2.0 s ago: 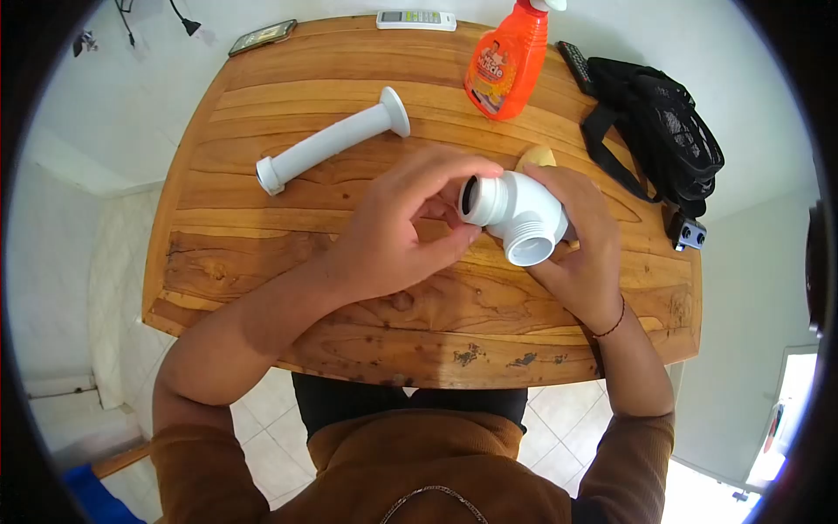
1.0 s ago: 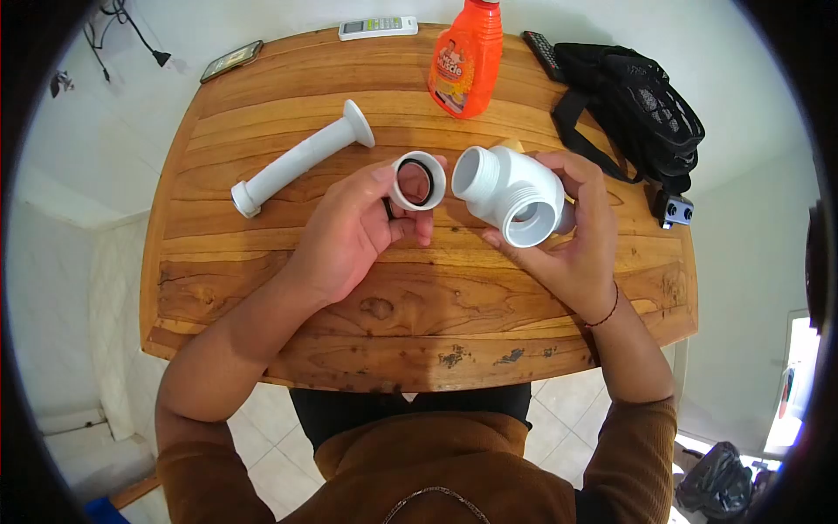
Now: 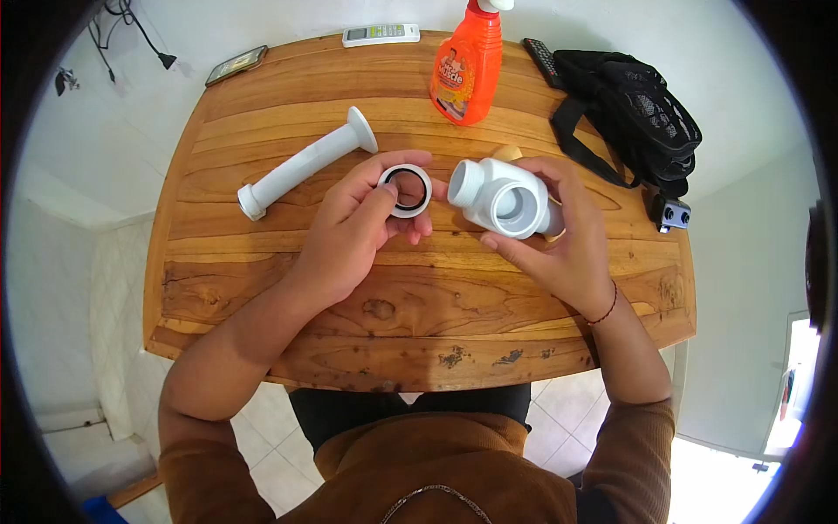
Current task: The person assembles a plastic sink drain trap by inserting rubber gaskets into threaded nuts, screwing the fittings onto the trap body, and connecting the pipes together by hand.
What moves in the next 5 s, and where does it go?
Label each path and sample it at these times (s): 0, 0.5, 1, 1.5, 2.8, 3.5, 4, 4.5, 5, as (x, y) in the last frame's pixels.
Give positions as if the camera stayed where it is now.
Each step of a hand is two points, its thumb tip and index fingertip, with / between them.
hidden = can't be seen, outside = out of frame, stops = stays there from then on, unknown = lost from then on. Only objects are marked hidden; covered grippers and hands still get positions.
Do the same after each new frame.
white plastic trap body: (505, 198) (476, 227) (498, 212) stops
white threaded nut: (405, 191) (385, 164) (444, 206) (445, 247) hidden (462, 232) (457, 225) (461, 230) (473, 239)
black rubber gasket: (406, 190) (385, 164) (406, 194) (436, 239) hidden (521, 214) (531, 190) (489, 224) (482, 240)
left hand: (393, 184)/(427, 163) (362, 158)/(396, 134) (441, 238)/(453, 169) (458, 290)/(457, 220) (462, 262)/(487, 244) (437, 222)/(473, 197) (422, 210)/(471, 197) (437, 219)/(469, 194) (446, 239)/(475, 202)
right hand: (490, 239)/(523, 166) (486, 261)/(492, 196) (503, 249)/(497, 222) (482, 262)/(474, 245) (503, 276)/(500, 257) (514, 255)/(520, 235) (527, 226)/(553, 158) (521, 249)/(517, 217) (508, 287)/(501, 266)

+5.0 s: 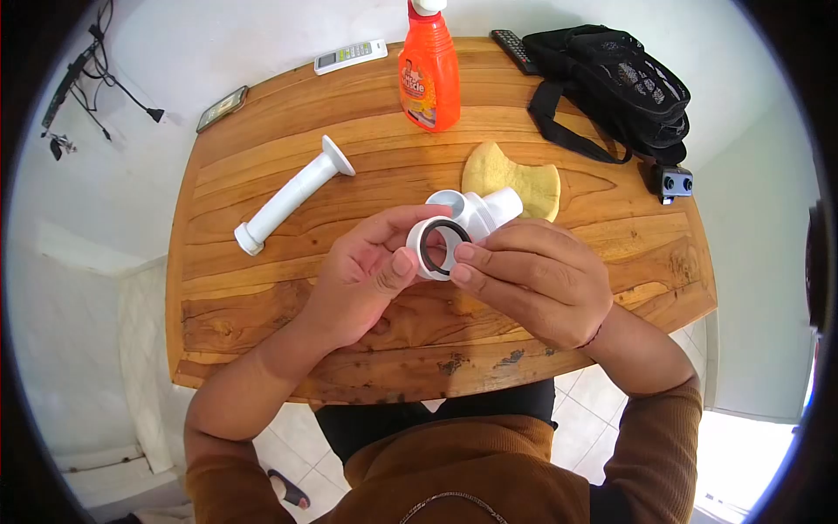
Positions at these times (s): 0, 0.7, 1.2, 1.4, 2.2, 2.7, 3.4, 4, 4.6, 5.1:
white threaded nut: (439, 248) (429, 241) (426, 241) (428, 245) (426, 264) (426, 268) (432, 257) (429, 276) (436, 257) (435, 253)
black rubber gasket: (445, 248) (431, 241) (427, 243) (428, 246) (426, 267) (427, 271) (434, 256) (431, 277) (438, 256) (438, 258)
left hand: (403, 254)/(442, 209) (393, 242)/(438, 205) (381, 227)/(441, 206) (383, 233)/(442, 209) (377, 217)/(448, 250) (377, 217)/(447, 259) (396, 274)/(429, 211) (423, 308)/(395, 258) (414, 288)/(405, 223) (380, 242)/(433, 222)
right hand: (482, 290)/(465, 271) (479, 275)/(446, 262) (474, 285)/(448, 250) (474, 287)/(444, 255) (454, 303)/(432, 252) (454, 305)/(432, 262) (466, 288)/(452, 270) (450, 293)/(452, 266) (473, 283)/(456, 277) (462, 300)/(464, 246)

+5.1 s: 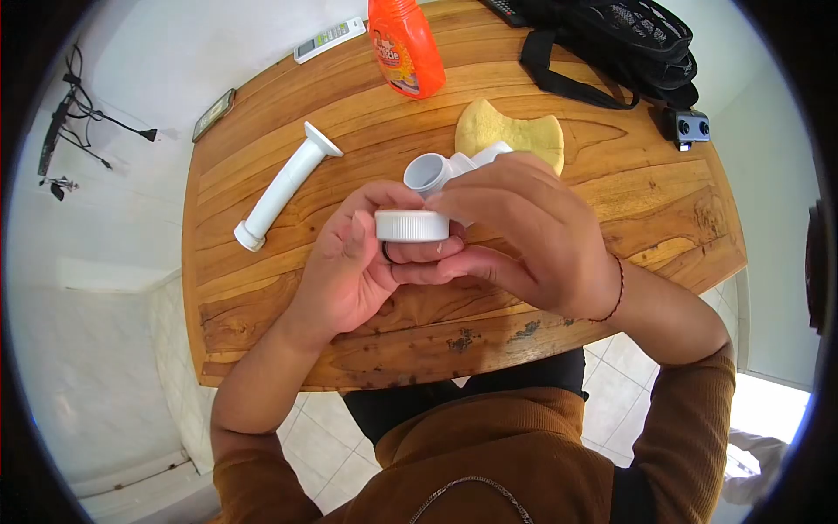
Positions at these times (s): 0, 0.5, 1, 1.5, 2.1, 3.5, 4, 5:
white plastic trap body: (449, 172) (449, 172) (449, 172) (449, 172) (449, 172) (363, 158) (369, 166) (382, 186)
white threaded nut: (412, 225) (417, 224) (418, 217) (501, 86) (503, 85) (486, 115) (473, 136) (458, 160)
black rubber gasket: (420, 230) (422, 232) (422, 226) hidden hidden (488, 116) (469, 137) (451, 162)
left hand: (348, 222)/(411, 192) (374, 224)/(428, 228) (372, 209)/(433, 228) (355, 183)/(318, 122) (450, 243)/(399, 138) (338, 184)/(342, 136) (342, 184)/(352, 140) (359, 195)/(367, 158)
right hand: (452, 275)/(439, 214) (456, 223)/(428, 195) (458, 218)/(431, 192) (528, 91)/(512, 87) (534, 87)/(513, 76) (495, 153)/(486, 82) (483, 177)/(465, 102) (470, 207)/(455, 121)

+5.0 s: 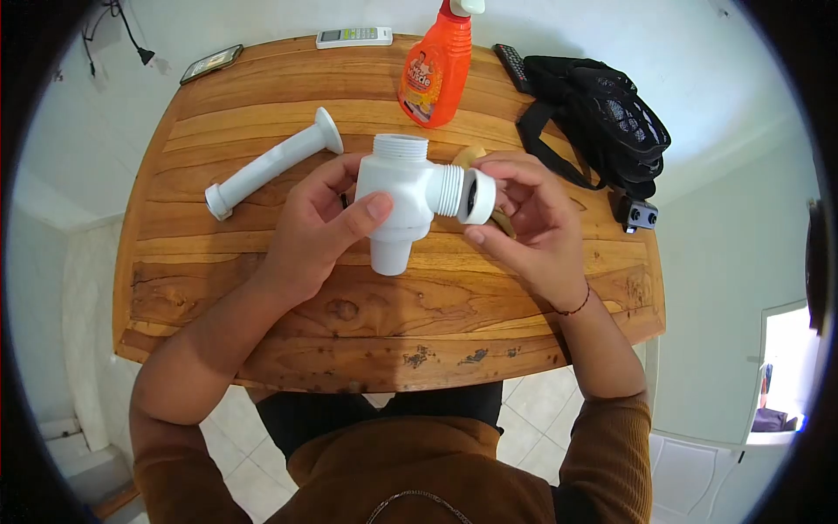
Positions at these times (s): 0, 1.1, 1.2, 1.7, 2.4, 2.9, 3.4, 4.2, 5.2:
white plastic trap body: (397, 196) (409, 226) (407, 229) (408, 236) (418, 244) (415, 235) (408, 241) (404, 249) (406, 237)
white threaded nut: (477, 196) (470, 208) (467, 212) (461, 227) (467, 225) (469, 225) (459, 228) (456, 240) (461, 229)
left hand: (386, 198)/(388, 165) (392, 195)/(396, 190) (388, 191)/(403, 205) (397, 204)/(404, 213) (407, 215)/(408, 232) (432, 275)/(405, 208) (394, 198)/(402, 226) (393, 190)/(408, 238) (416, 247)/(394, 201)
right hand: (472, 238)/(487, 165) (473, 239)/(473, 191) (472, 240)/(466, 198) (463, 264)/(460, 199) (457, 244)/(465, 210) (466, 235)/(461, 212) (459, 258)/(454, 210) (462, 260)/(455, 233) (452, 274)/(460, 202)

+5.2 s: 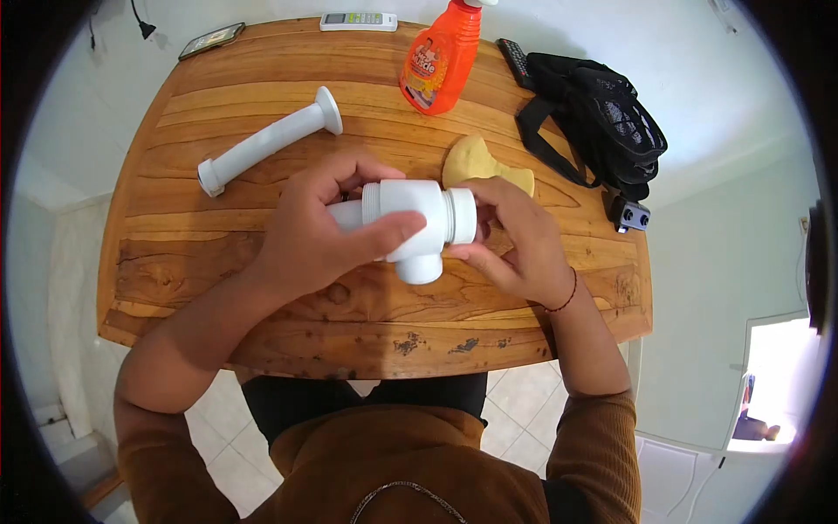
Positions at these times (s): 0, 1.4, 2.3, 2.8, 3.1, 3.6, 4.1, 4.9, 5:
white plastic trap body: (406, 220) (441, 248) (439, 282) (439, 269) (440, 256) (405, 199) (402, 195) (445, 204) (445, 204)
white threaded nut: (461, 215) (475, 239) (501, 282) (483, 256) (473, 245) (440, 164) (442, 174) (482, 192) (482, 192)
yellow sponge: (486, 166) (486, 166) (486, 166) (486, 166) (486, 166) (486, 166) (498, 162) (568, 139) (574, 125)
left hand: (417, 230)/(394, 183) (403, 269)/(439, 212) (459, 328)/(439, 293) (433, 307)/(439, 224) (421, 285)/(439, 214) (421, 211)/(410, 209) (429, 215)/(401, 176) (405, 202)/(408, 127) (415, 203)/(403, 122)
right hand: (450, 260)/(461, 188) (474, 186)/(456, 244) (491, 287)/(496, 257) (491, 235)/(471, 263) (478, 211)/(465, 249) (521, 172)/(476, 198) (495, 192)/(501, 167) (570, 156)/(558, 131) (576, 149)/(571, 130)

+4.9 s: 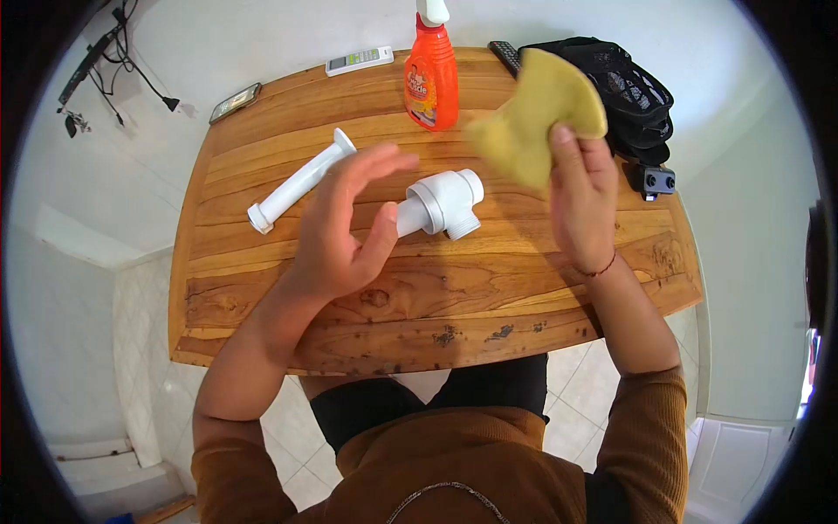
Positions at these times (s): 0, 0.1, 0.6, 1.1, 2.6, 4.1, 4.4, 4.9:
white plastic trap body: (441, 204) (441, 204) (410, 197) (428, 226) (431, 260) (440, 250) (439, 251) (400, 189)
white threaded nut: (470, 186) (470, 186) (457, 177) (474, 218) (476, 262) (485, 240) (462, 217) (432, 187)
black rubber gasket: hidden hidden hidden (485, 218) (482, 266) hidden hidden hidden
yellow sponge: (540, 118) (551, 104) (466, 173) (466, 173) (466, 173) (466, 173) (466, 173) (456, 184)
left hand: (403, 207)/(390, 148) (419, 208)/(394, 145) (379, 178)/(419, 180) (410, 219)/(433, 230) (406, 243)/(437, 256) (462, 285)/(439, 246) (459, 290)/(431, 225) (408, 210)/(378, 178)
right hand: (547, 133)/(532, 114) (559, 126)/(551, 110) (477, 207)/(468, 151) (469, 247)/(472, 184) (472, 243)/(486, 252) (473, 225)/(481, 245) (474, 210)/(477, 243) (477, 205)/(470, 170)

